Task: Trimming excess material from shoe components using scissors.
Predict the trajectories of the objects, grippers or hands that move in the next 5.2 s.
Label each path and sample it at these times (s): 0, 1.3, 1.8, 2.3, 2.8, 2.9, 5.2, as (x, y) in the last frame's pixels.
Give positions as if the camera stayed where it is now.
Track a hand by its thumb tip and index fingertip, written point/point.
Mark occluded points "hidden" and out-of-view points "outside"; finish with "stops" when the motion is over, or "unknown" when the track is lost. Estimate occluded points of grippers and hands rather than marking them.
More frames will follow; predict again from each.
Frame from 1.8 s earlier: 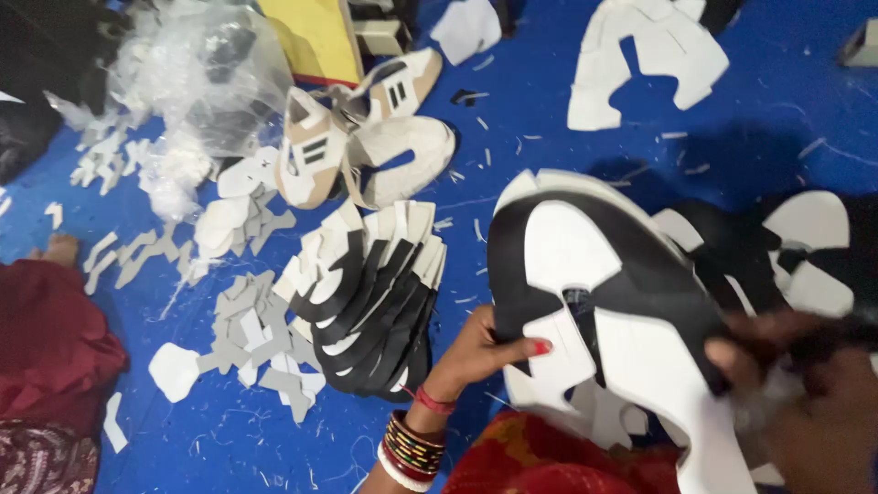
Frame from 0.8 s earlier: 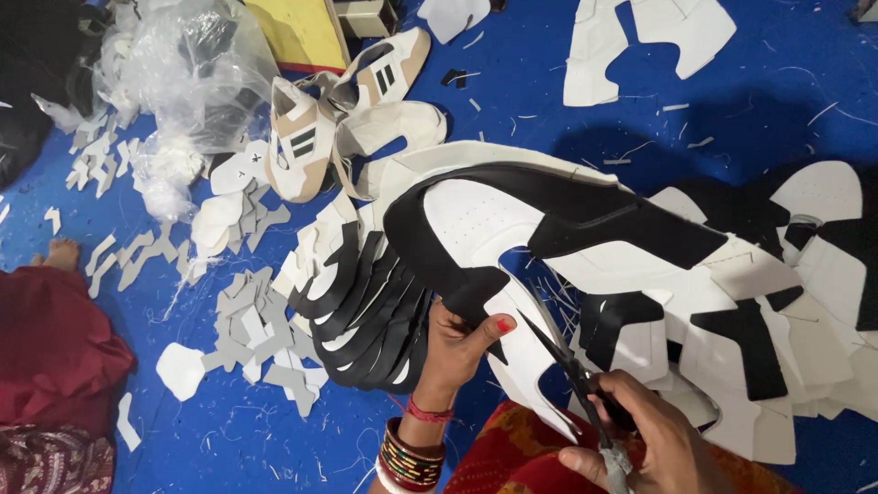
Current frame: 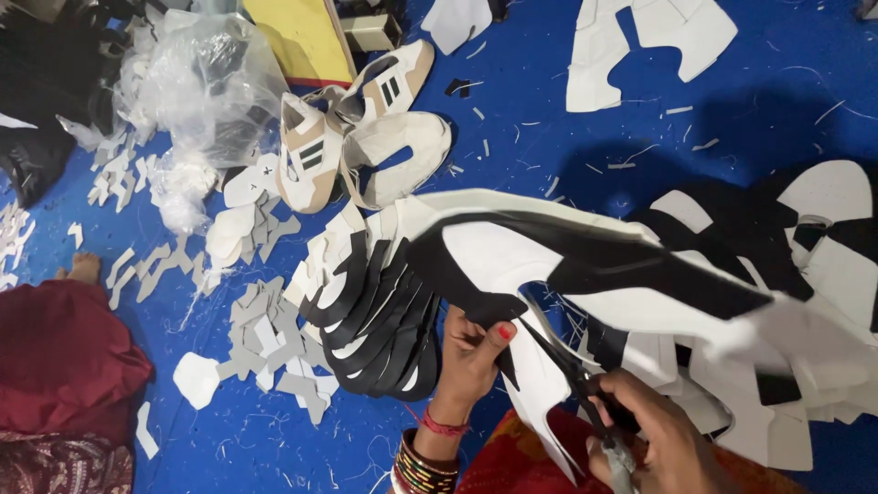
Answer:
black scissors: (579, 376) (574, 315) (566, 356) (575, 353) (583, 350) (580, 357) (586, 341)
black and white shoe upper: (542, 281) (463, 272) (450, 307) (578, 337) (500, 342) (494, 342) (632, 370)
left hand: (511, 326)/(496, 288) (505, 295)/(540, 306) (436, 282)/(480, 245) (530, 294)/(502, 236) (502, 270)/(536, 234) (491, 271)/(529, 239) (550, 327)/(549, 292)
right hand: (597, 456)/(587, 393) (615, 379)/(606, 314) (605, 431)/(600, 358) (612, 427)/(602, 348) (644, 433)/(622, 353) (640, 435)/(618, 356) outside/(655, 471)

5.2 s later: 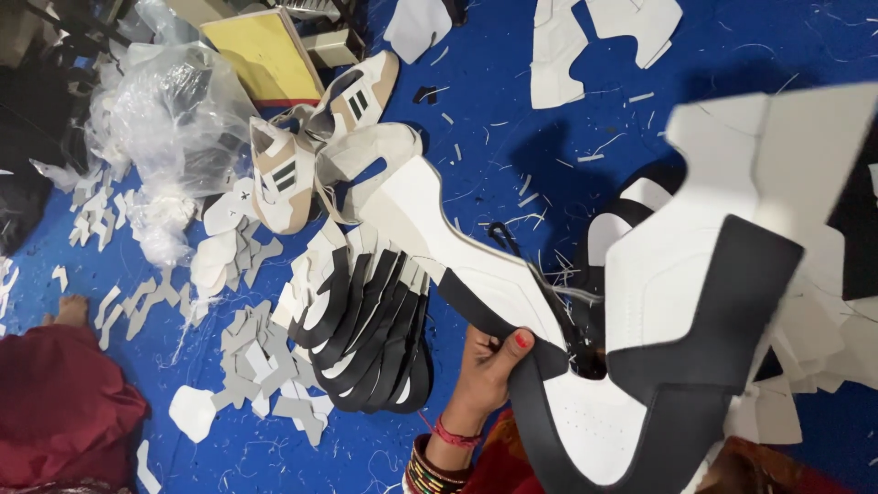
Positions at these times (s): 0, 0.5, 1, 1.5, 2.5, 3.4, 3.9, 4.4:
black scissors: (576, 340) (658, 294) (723, 297) (710, 274) (635, 360) (674, 299) (567, 389) (568, 399)
black and white shoe upper: (604, 370) (555, 304) (603, 319) (289, 307) (321, 307) stops
black and white shoe upper: (645, 311) (645, 311) (645, 311) (645, 311) (557, 366) (505, 271) (484, 280) (484, 282)
left hand: (525, 334)/(522, 298) (511, 323)/(513, 306) (590, 379)/(611, 375) (248, 356)/(223, 355) (546, 345)/(550, 323) (499, 341)/(491, 303) (482, 344)/(466, 310) (485, 345)/(473, 313)
right hand: outside/(657, 465) (623, 365)/(643, 357) (693, 386)/(693, 363) (704, 319)/(732, 269) (607, 397)/(622, 371) (648, 344)/(676, 287) (568, 465)/(575, 395) (571, 462)/(577, 428)

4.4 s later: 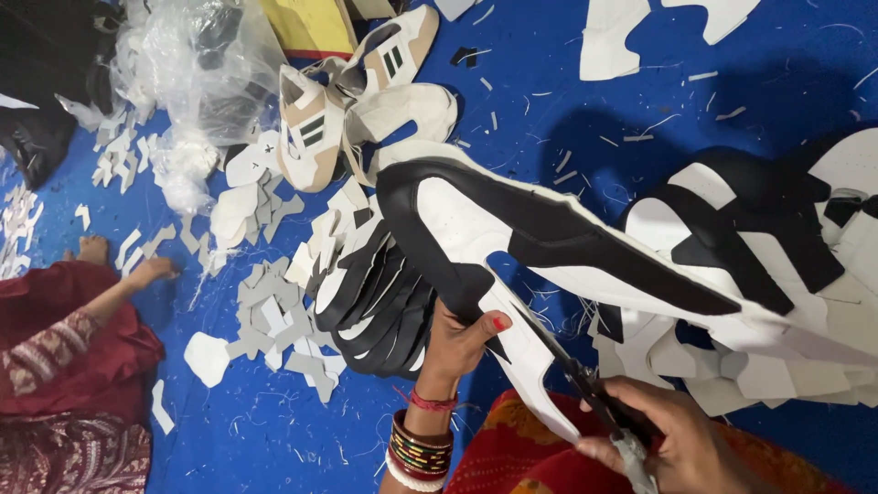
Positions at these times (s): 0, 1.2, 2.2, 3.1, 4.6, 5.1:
black scissors: (583, 380) (574, 376) (554, 336) (555, 332) hidden (560, 327)
black and white shoe upper: (514, 254) (539, 304) (462, 266) (474, 305) (585, 292) (590, 337)
left hand: (505, 318)/(494, 285) (498, 313)/(490, 280) (488, 251)/(492, 233) (521, 287)/(509, 185) (490, 268)/(489, 240) (518, 295)/(524, 272)
right hand: (581, 441)/(588, 408) (578, 425)/(580, 379) (594, 406)/(580, 364) (606, 407)/(594, 328) (610, 404)/(608, 363) (585, 488)/(586, 433)

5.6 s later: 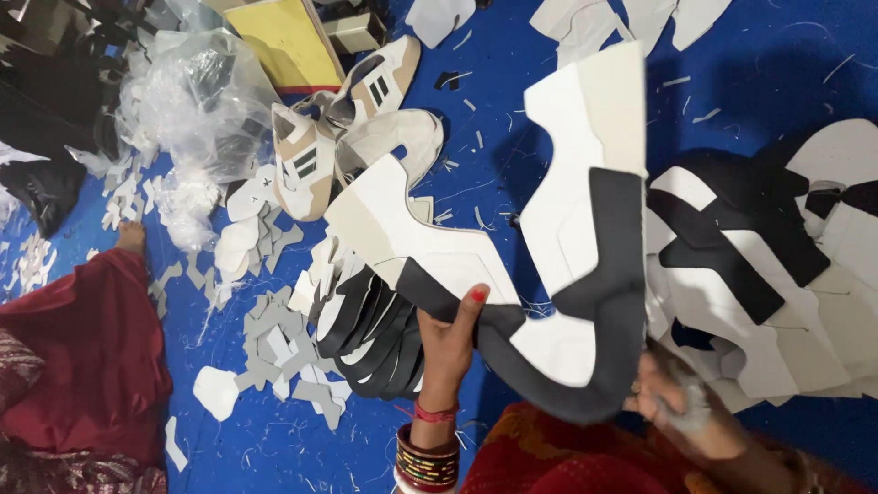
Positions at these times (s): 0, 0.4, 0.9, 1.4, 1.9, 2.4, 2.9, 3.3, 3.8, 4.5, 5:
black scissors: (672, 384) (689, 290) (702, 294) (699, 263) (683, 336) (669, 359) (838, 301) (628, 384) (594, 397) (601, 405) (594, 390)
black and white shoe upper: (551, 313) (596, 278) (501, 256) (355, 296) stops
black and white shoe upper: (686, 281) (686, 281) (686, 281) (686, 281) (620, 373) (593, 406) (601, 351) (513, 261) (522, 271) (519, 267) (554, 299)
left hand: (482, 290)/(474, 267) (574, 357)/(571, 360) (451, 348)/(455, 339) (342, 321)/(293, 311) (583, 321)/(591, 301) (569, 359)/(597, 332) (559, 360)/(566, 325) (498, 323)/(486, 282) (512, 340)/(495, 300) (488, 323)/(480, 297) (514, 346)/(513, 325)
right hand: (615, 381)/(607, 351) (635, 337)/(640, 326) (668, 340)/(668, 313) (714, 313)/(732, 279) (648, 380)/(662, 335) (644, 388)/(671, 370) (722, 348)/(763, 332) (623, 436)/(645, 382) (583, 454)/(595, 387) (618, 459)/(611, 429) (603, 445)/(595, 405)

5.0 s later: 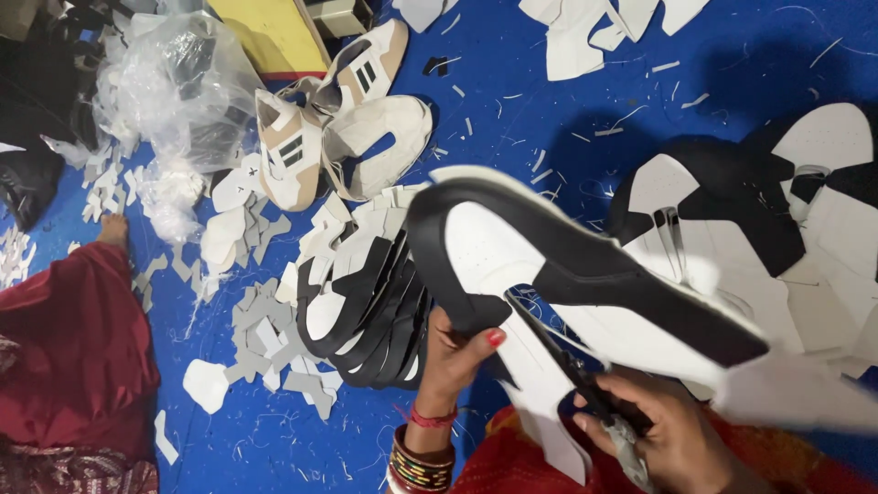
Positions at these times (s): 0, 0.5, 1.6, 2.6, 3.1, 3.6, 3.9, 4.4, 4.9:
black scissors: (579, 377) (581, 368) (566, 371) (547, 356) (560, 369) (554, 360) (571, 356) (553, 333) (561, 340)
black and white shoe upper: (532, 285) (556, 294) (464, 341) (444, 336) (426, 338) (438, 342) (446, 323) (574, 339) (587, 359)
left hand: (499, 336)/(498, 314) (496, 308)/(490, 275) (491, 304)/(471, 258) (484, 325)/(477, 274) (480, 309)/(466, 279) (504, 314)/(487, 284) (494, 307)/(491, 276) (513, 307)/(507, 280) (521, 326)/(511, 290)
right hand: (588, 432)/(580, 392) (582, 420)/(591, 353) (625, 466)/(601, 375) (618, 429)/(590, 349) (597, 438)/(591, 382) (610, 429)/(592, 350) (619, 414)/(592, 344) (619, 477)/(616, 434) (638, 448)/(634, 399)

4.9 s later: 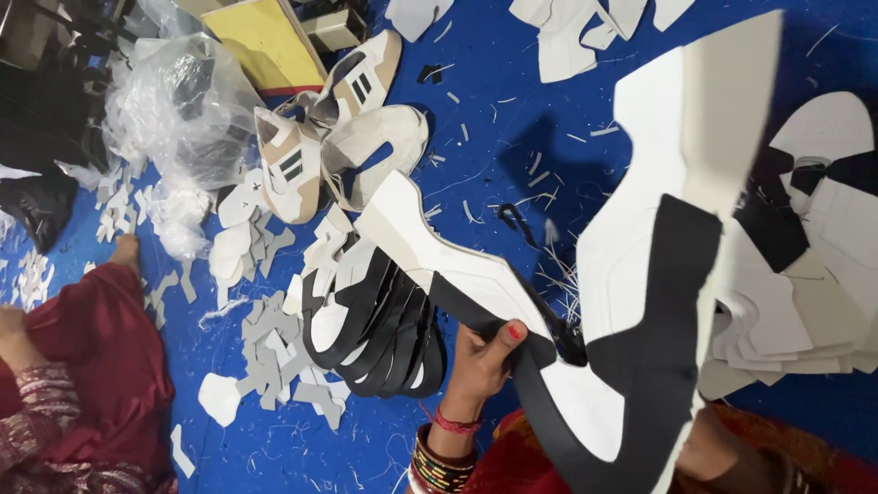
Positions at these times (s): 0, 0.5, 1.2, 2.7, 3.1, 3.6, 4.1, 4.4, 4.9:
black scissors: (565, 340) (670, 278) (749, 222) (800, 288) (597, 367) (580, 383) (591, 369) (580, 363) (583, 384)
black and white shoe upper: (583, 357) (561, 277) (289, 264) (331, 313) stops
black and white shoe upper: (748, 254) (748, 254) (748, 254) (575, 286) (481, 253) (485, 259) (510, 254) (537, 279) (547, 308)
left hand: (518, 327)/(508, 292) (566, 352)/(562, 356) (263, 335)/(274, 302) (543, 349)/(540, 306) (487, 329)/(472, 285) (497, 338)/(480, 294) (487, 321)/(467, 276) (506, 335)/(489, 282) (518, 344)/(500, 284)
right hand: (648, 446)/(642, 397) (624, 340)/(629, 323) (708, 273)/(754, 222) (724, 306)/(757, 254) (600, 446)/(614, 386) (578, 445)/(591, 405) (602, 437)/(596, 372) (587, 428)/(572, 370) (590, 442)/(582, 378)

